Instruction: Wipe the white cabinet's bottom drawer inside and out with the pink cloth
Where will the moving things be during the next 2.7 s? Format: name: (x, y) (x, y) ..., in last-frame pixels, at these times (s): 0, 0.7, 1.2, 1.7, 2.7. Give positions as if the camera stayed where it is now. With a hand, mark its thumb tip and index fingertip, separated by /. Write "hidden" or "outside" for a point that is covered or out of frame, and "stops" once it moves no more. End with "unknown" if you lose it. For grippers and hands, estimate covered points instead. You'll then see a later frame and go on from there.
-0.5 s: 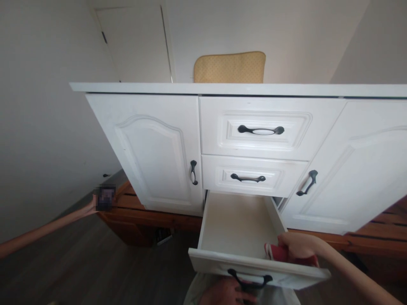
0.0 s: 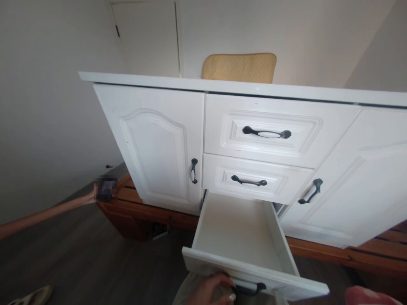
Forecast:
pink cloth: (293, 256) (303, 244) (279, 223) (226, 204) (264, 225)
white drawer with black handle: (247, 278) (245, 228) (241, 212) stops
left hand: (232, 299)/(236, 287) (235, 222)/(236, 230) (230, 212)/(233, 216) (219, 260)/(216, 242) (234, 261)/(227, 241)

